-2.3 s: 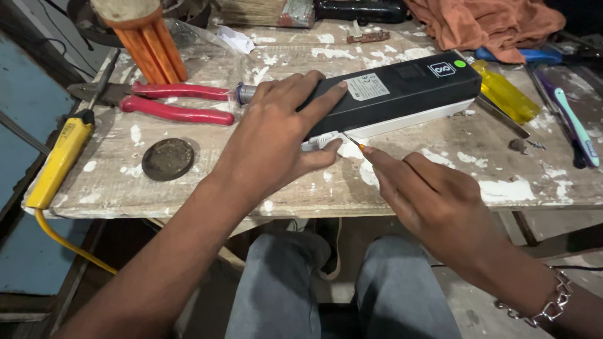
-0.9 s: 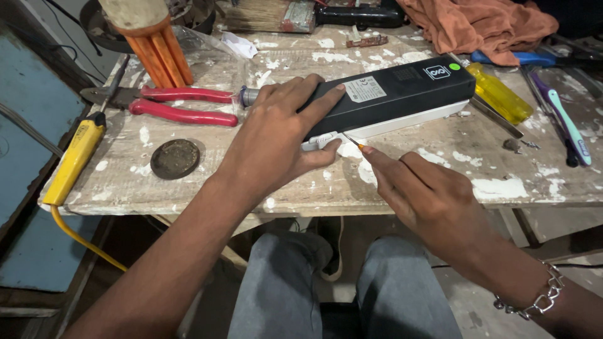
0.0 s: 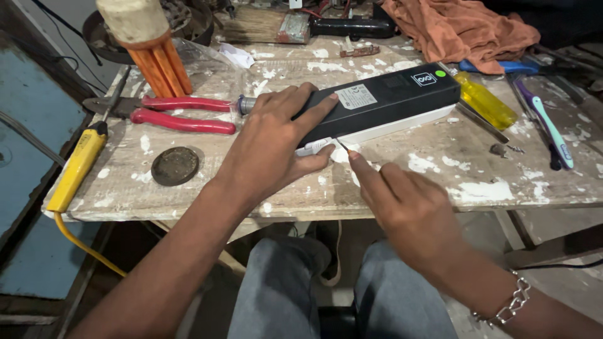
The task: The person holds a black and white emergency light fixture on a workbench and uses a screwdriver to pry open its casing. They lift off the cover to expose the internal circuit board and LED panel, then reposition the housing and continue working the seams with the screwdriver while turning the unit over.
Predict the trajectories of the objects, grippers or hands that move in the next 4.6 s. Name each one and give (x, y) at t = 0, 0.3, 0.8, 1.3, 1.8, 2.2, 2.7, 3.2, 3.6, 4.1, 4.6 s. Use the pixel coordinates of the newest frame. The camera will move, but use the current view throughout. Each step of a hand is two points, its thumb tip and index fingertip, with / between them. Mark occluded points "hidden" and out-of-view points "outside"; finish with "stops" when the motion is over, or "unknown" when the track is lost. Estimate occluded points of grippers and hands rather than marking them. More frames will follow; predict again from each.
small orange precision screwdriver: (352, 154) (355, 165) (360, 166) (360, 165) (360, 164) (361, 164) (349, 152) (345, 152) (345, 149) (360, 167) (367, 164)
left hand: (331, 152)/(332, 96) (332, 153)/(331, 96) (332, 153)/(332, 97) (332, 153)/(333, 96) (332, 153)/(331, 96) (330, 153)/(333, 97) (329, 151)/(329, 92) (329, 152)/(326, 93) (329, 151)/(326, 95) (328, 152)/(325, 95) (331, 135)/(322, 95)
right hand: (366, 190)/(352, 153) (376, 205)/(353, 161) (384, 204)/(355, 161) (384, 202)/(357, 160) (382, 203)/(356, 159) (382, 200)/(357, 156) (372, 192)/(355, 154) (366, 193)/(352, 155) (351, 178)/(351, 156) (354, 170)/(357, 160) (365, 174)/(367, 163)

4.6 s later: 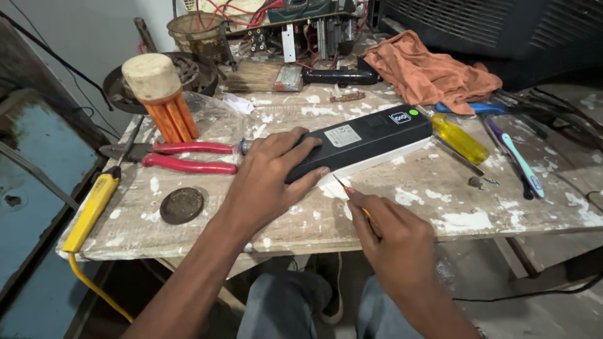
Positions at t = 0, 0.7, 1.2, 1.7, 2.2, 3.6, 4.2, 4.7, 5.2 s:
small orange precision screwdriver: (356, 200) (347, 187) (347, 185) (389, 145) (359, 138) (350, 136) (349, 129) (340, 112) (326, 119)
black cover of the emergency light: (351, 140) (353, 142) (353, 142) (351, 143) (345, 144) (342, 146) (339, 151) stops
white light housing with LED panel: (364, 164) (364, 165) (363, 167) (359, 167) (347, 171) (341, 173) (338, 173) (329, 175) (329, 175)
left hand: (323, 175)/(313, 140) (323, 174)/(314, 140) (325, 175)/(315, 142) (322, 183)/(316, 144) (325, 179)/(316, 141) (325, 186)/(319, 141) (319, 182)/(321, 143) stops
right hand: (355, 208)/(356, 198) (353, 206)/(352, 190) (352, 205)/(351, 186) (396, 173)/(378, 149) (358, 172)/(353, 147) (354, 176)/(352, 152) (356, 182)/(341, 143) (353, 178)/(338, 129) (344, 183)/(328, 120)

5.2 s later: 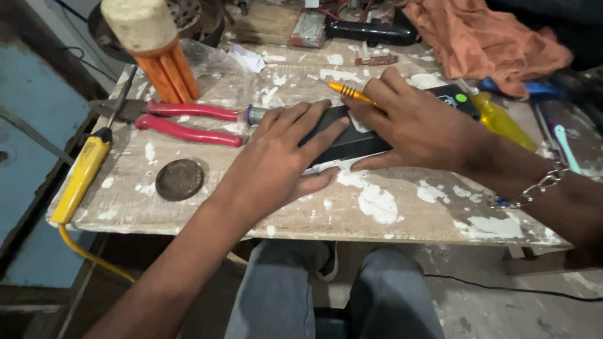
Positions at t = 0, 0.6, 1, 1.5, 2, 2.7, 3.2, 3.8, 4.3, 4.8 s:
small orange precision screwdriver: (351, 92) (349, 95) (351, 93) (346, 95) (352, 92) (358, 39) outside outside outside outside
black cover of the emergency light: (358, 134) (360, 136) (356, 134) (357, 138) (356, 136) (335, 80) outside outside outside outside
white light housing with LED panel: (347, 162) (354, 159) (346, 162) (347, 162) (352, 160) (329, 116) (324, 34) outside (300, 7) (308, 6)
left hand: (334, 173)/(343, 121) (337, 171)/(345, 119) (324, 178)/(342, 118) (328, 174)/(344, 127) (324, 179)/(342, 130) (307, 142)/(296, 48) outside outside outside outside
right hand: (362, 170)/(353, 94) (362, 171)/(356, 100) (359, 171)/(354, 101) (359, 167)/(353, 94) (362, 175)/(351, 94) (368, 132)/(350, 51) (359, 83)/(335, 7) (347, 46)/(332, 17) (318, 86)/outside (320, 91)/(347, 7)

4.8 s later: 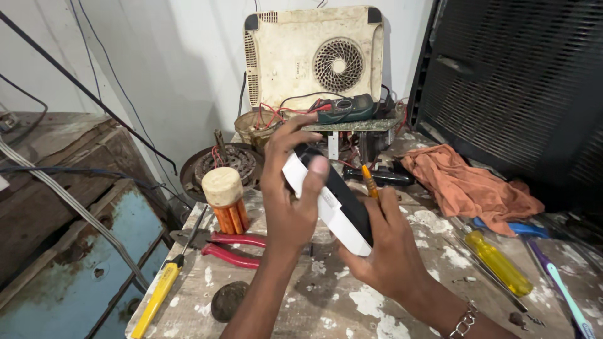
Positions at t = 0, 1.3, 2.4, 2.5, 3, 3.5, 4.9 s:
small orange precision screwdriver: (370, 184) (406, 197) (425, 178) (430, 179) (432, 184) (399, 176) (410, 169)
black cover of the emergency light: (344, 196) (368, 187) (411, 190) (418, 190) (415, 194) (379, 206) (384, 178)
white light housing with LED panel: (332, 212) (347, 194) (385, 190) (392, 190) (390, 194) (359, 218) (376, 199)
left hand: (319, 162)/(316, 142) (381, 219)/(311, 148) (424, 216)/(375, 149) (424, 214)/(380, 145) (411, 218)/(378, 152) (363, 160)/(354, 111) (368, 131)/(373, 148)
right hand: (340, 246)/(356, 199) (355, 251)/(382, 205) (384, 238)/(395, 182) (387, 241)/(401, 185) (384, 240)/(393, 190) (358, 242)/(364, 188) (356, 219)/(398, 176)

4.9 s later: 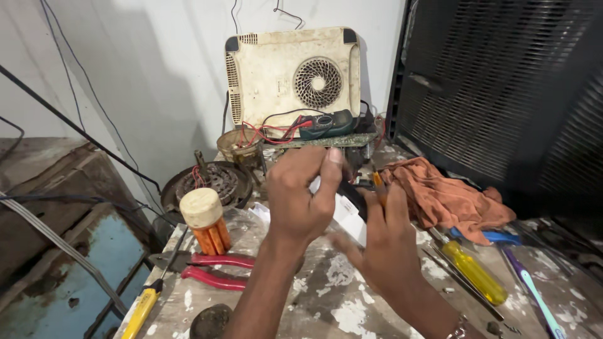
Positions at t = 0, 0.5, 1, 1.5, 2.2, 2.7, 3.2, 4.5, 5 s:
small orange precision screwdriver: (380, 186) (360, 195) (353, 190) (333, 190) (506, 213) (515, 196) (531, 225) (508, 273) (476, 284)
black cover of the emergency light: (353, 196) (336, 196) (338, 198) (325, 206) (361, 228) (389, 209) (414, 248) (406, 283) (402, 266)
white light housing with LED panel: (347, 217) (331, 218) (334, 219) (320, 224) (363, 255) (389, 241) (419, 280) (405, 307) (399, 290)
left hand: (331, 154)/(339, 168) (295, 152)/(327, 169) (330, 165)/(322, 165) (282, 162)/(293, 171) (249, 197)/(265, 205) (305, 181)/(309, 214) (417, 290)/(397, 234) (381, 285)/(398, 271) (379, 265)/(378, 258)
right hand: (332, 236)/(369, 192) (324, 234)/(357, 199) (320, 234)/(353, 198) (303, 237)/(334, 195) (436, 253)/(443, 244) (457, 216)/(461, 219) (479, 259)/(482, 245) outside/(472, 288) (464, 324)/(445, 277)

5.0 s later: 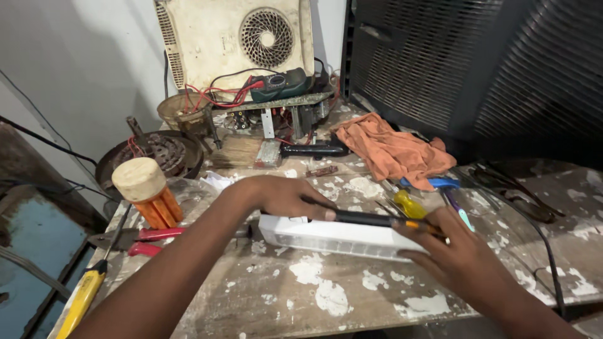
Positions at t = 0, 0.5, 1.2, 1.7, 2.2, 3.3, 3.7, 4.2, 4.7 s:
small orange precision screwdriver: (419, 226) (436, 226) (439, 248) (428, 244) (418, 242) (404, 174) (420, 176) (430, 179) (416, 183)
black cover of the emergency light: (353, 218) (353, 223) (349, 223) (350, 215) (340, 212) (340, 211) (342, 217) (349, 220) (343, 219)
white light housing with LED panel: (347, 238) (348, 253) (347, 265) (343, 262) (337, 261) (332, 266) stops
left hand: (331, 218)/(332, 213) (332, 208)/(321, 211) (291, 253)/(326, 208) (279, 229)/(319, 197) (278, 235)/(296, 194) (284, 232)/(291, 196) (283, 234)/(289, 200) (275, 228)/(282, 196) (279, 226)/(286, 186)
right hand: (409, 263)/(392, 223) (414, 269)/(413, 243) (416, 280)/(419, 249) (421, 278)/(415, 247) (398, 285)/(396, 245) (399, 221)/(397, 190) (411, 216)/(409, 201) (412, 230)/(419, 222) (410, 220)/(404, 208)

